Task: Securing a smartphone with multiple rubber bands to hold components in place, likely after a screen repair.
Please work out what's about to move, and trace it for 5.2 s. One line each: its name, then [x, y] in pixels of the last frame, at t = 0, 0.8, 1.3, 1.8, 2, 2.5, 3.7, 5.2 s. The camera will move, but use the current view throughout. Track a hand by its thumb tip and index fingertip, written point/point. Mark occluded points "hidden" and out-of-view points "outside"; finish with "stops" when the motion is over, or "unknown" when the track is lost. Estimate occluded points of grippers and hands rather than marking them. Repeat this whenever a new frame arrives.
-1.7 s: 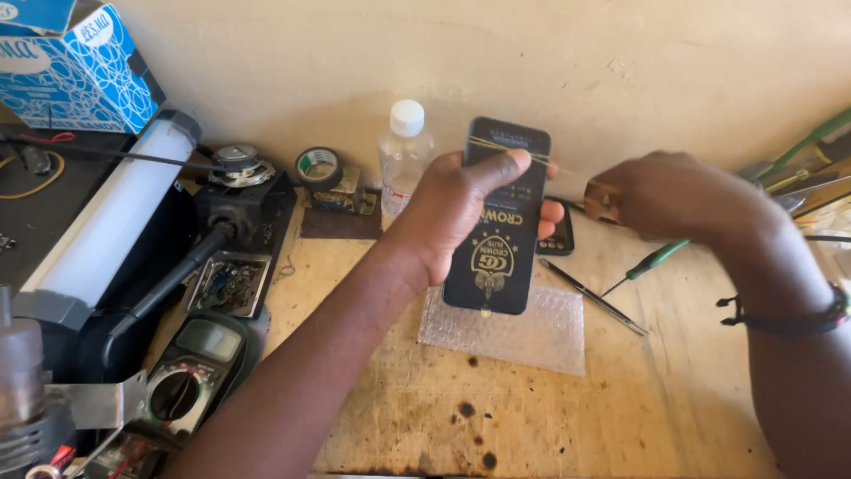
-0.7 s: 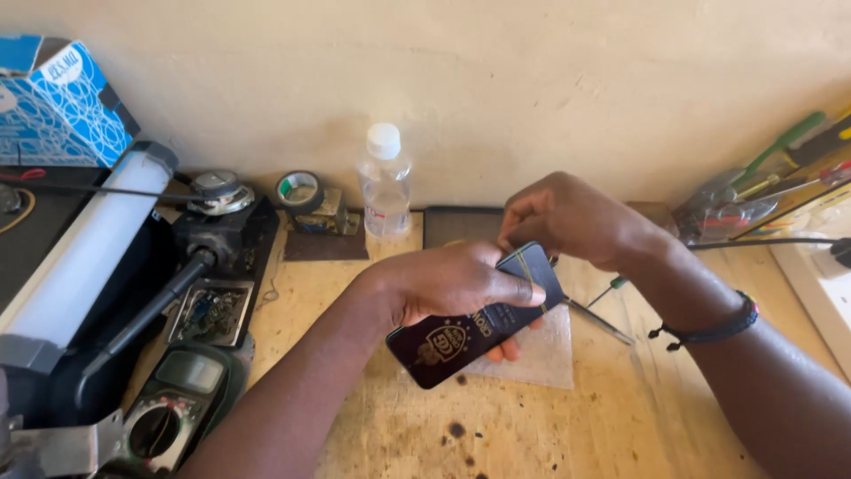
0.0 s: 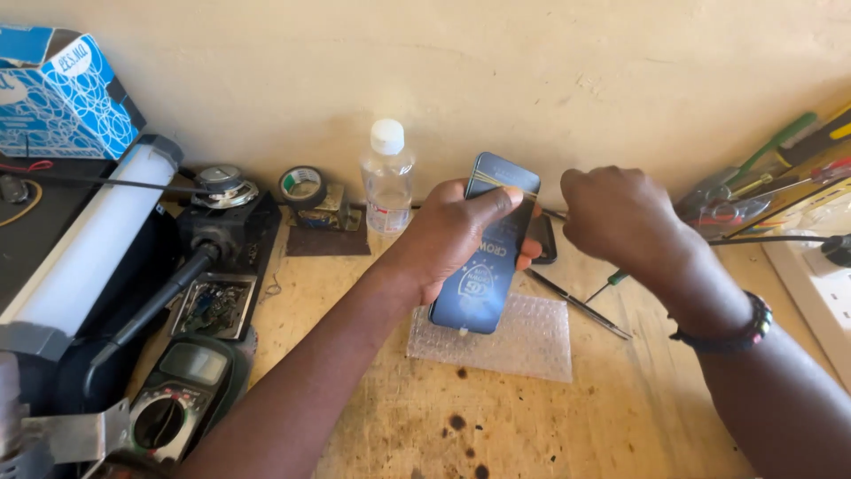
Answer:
black smartphone with Crown screen film: [485, 243] [491, 231] [491, 238] [495, 312] [484, 290] [481, 235] [488, 229] [501, 251]
yellow rubber band: [508, 185] [522, 164] [516, 184] [541, 255] [527, 229] [501, 177] [520, 163] [530, 182]
left hand: [517, 194]/[537, 216] [516, 176]/[553, 192] [535, 195]/[551, 203] [559, 277]/[554, 281] [545, 230]/[553, 256] [516, 189]/[528, 209] [511, 163]/[542, 192] [534, 188]/[550, 222]
right hand: [585, 214]/[587, 208] [610, 173]/[632, 191] [554, 213]/[555, 224] [511, 218]/[504, 194] [534, 221]/[514, 213] [586, 186]/[567, 193] [603, 141]/[607, 85] [611, 170]/[575, 115]

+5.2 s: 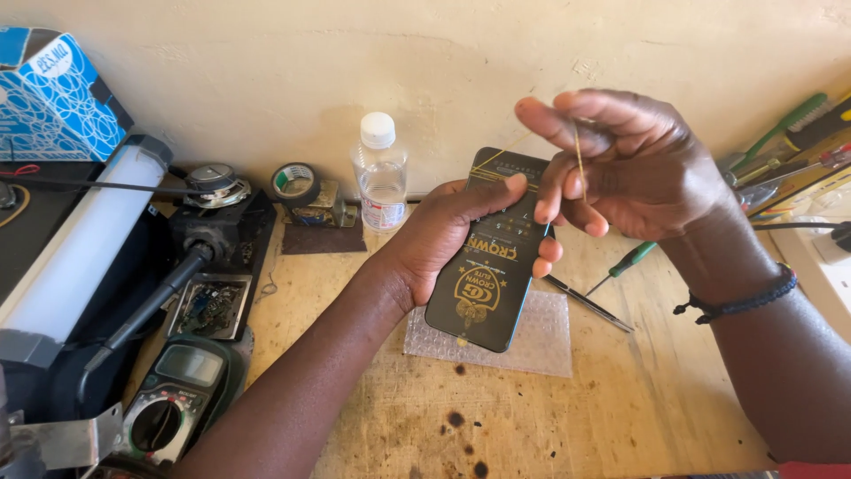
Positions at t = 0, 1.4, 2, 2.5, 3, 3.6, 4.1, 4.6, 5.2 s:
black smartphone with Crown screen film: [489, 249] [472, 224] [481, 234] [482, 240] [486, 239] [492, 233] [492, 228] stops
yellow rubber band: [519, 177] [509, 152] [513, 159] [515, 170] [510, 168] [512, 164] [515, 163] stops
left hand: [522, 183]/[540, 217] [482, 150]/[531, 180] [497, 162]/[536, 176] [496, 158]/[538, 198] [466, 139]/[540, 181] [439, 165]/[547, 200] [430, 135]/[559, 197] [500, 172]/[543, 198] [505, 179]/[548, 214]
right hand: [602, 162]/[563, 106] [584, 161]/[626, 155] [597, 139]/[608, 114] [563, 154]/[550, 151] [558, 142]/[548, 139] [568, 138]/[562, 135] [574, 135]/[566, 130] [543, 189]/[540, 146] [619, 181]/[589, 185]

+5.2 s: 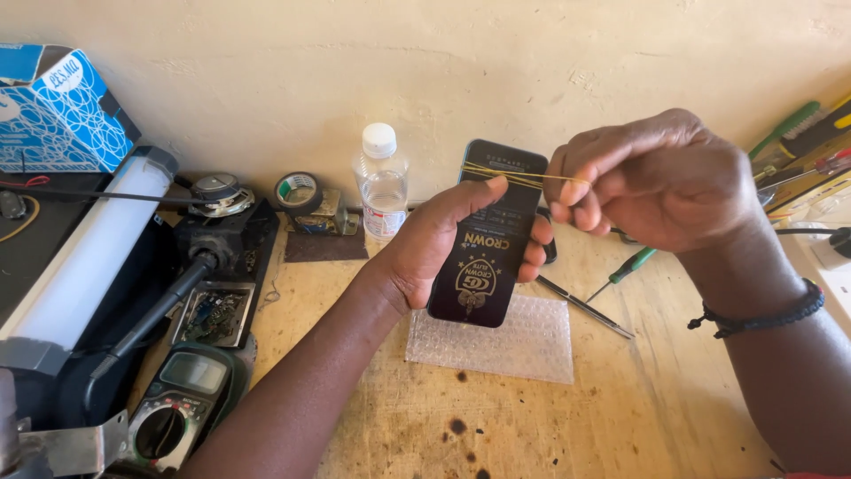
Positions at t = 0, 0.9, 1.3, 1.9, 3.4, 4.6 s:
black smartphone with Crown screen film: [487, 233] [481, 224] [483, 242] [460, 297] [491, 255] [476, 244]
yellow rubber band: [516, 176] [499, 160] [530, 199] [512, 236] [518, 251] [502, 188]
left hand: [504, 185]/[546, 220] [482, 169]/[535, 191] [499, 181]/[555, 214] [542, 254]/[542, 251] [527, 259]/[534, 257] [456, 148]/[551, 195]
right hand: [615, 187]/[586, 191] [585, 158]/[661, 128] [560, 145]/[562, 151] [525, 230]/[538, 199] [513, 234]/[502, 238] [542, 201]/[518, 161]

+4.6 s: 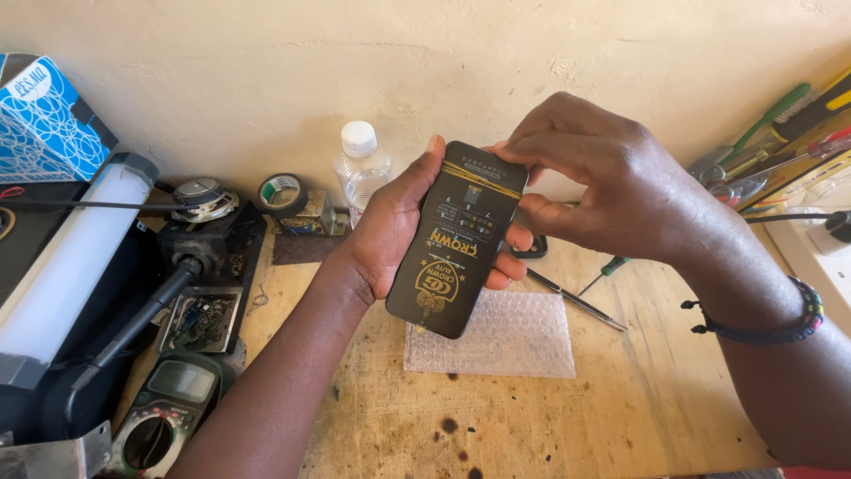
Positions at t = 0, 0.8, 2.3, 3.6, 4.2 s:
black smartphone with Crown screen film: [457, 239] [422, 198] [497, 153] [496, 231] [490, 238]
yellow rubber band: [481, 181] [420, 135] [420, 128] [473, 298] [466, 305]
left hand: [432, 142]/[532, 187] [439, 154]/[478, 141] [418, 170]/[517, 153] [457, 161]/[556, 225] [469, 168]/[546, 225]
right hand: [522, 193]/[495, 153] [469, 242]/[499, 246] [588, 137]/[572, 147] [504, 158]/[506, 186] [535, 117]/[508, 149]

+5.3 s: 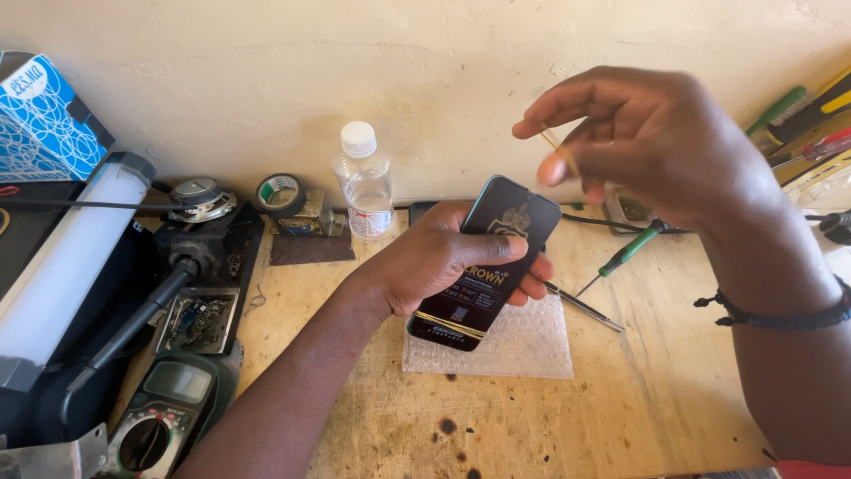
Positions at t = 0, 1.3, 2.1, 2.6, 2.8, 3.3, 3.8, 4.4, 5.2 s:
black smartphone with Crown screen film: [484, 266] [467, 238] [466, 240] [463, 232] [457, 229] [456, 225] [493, 315] [472, 239] [480, 266]
yellow rubber band: [449, 325] [454, 310] [458, 305] [462, 293] [458, 289] [444, 300] [461, 354] [466, 303] [443, 332]
yellow rubber band: [555, 144] [497, 171] [490, 175] [482, 153] [488, 149] [503, 156] [500, 161] [497, 168] [526, 209]
left hand: [524, 246]/[542, 246] [485, 190]/[523, 181] [487, 175]/[514, 212] [472, 161]/[511, 196] [461, 159]/[501, 192] [467, 157]/[506, 186] [540, 263]/[557, 258] [480, 165]/[522, 206] [506, 206]/[548, 227]
right hand: [538, 171]/[534, 133] [577, 167]/[579, 194] [597, 174]/[618, 196] [655, 106]/[642, 132] [753, 96]/[661, 166] [611, 161]/[620, 195] [492, 239]/[505, 263] [650, 164]/[602, 145] [560, 197]/[556, 221]

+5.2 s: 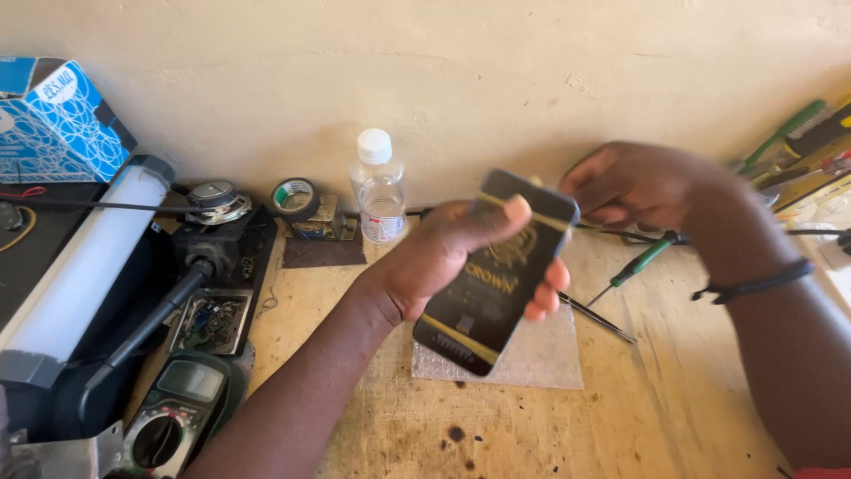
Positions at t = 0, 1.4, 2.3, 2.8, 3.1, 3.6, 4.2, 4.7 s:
black smartphone with Crown screen film: [496, 273] [476, 237] [516, 328] [496, 290] [494, 260] [506, 263] [495, 253] [487, 246]
yellow rubber band: [459, 338] [473, 298] [464, 364] [466, 326] [470, 320] [477, 325] [480, 317] [480, 311]
yellow rubber band: [539, 217] [498, 163] [554, 273] [512, 213] [526, 196] [541, 205] [520, 190] [508, 179]
left hand: [525, 215]/[565, 236] [479, 158]/[526, 198] [584, 296]/[575, 321] [549, 225]/[558, 247] [538, 204]/[571, 223] [543, 208]/[546, 235] [511, 180]/[544, 214] [487, 174]/[541, 216]
right hand: [574, 206]/[570, 229] [575, 167]/[584, 176] [524, 240]/[548, 222] [546, 204]/[532, 209] [560, 192]/[572, 172] [548, 174]/[575, 179] [559, 153]/[563, 151] [573, 146]/[575, 135]

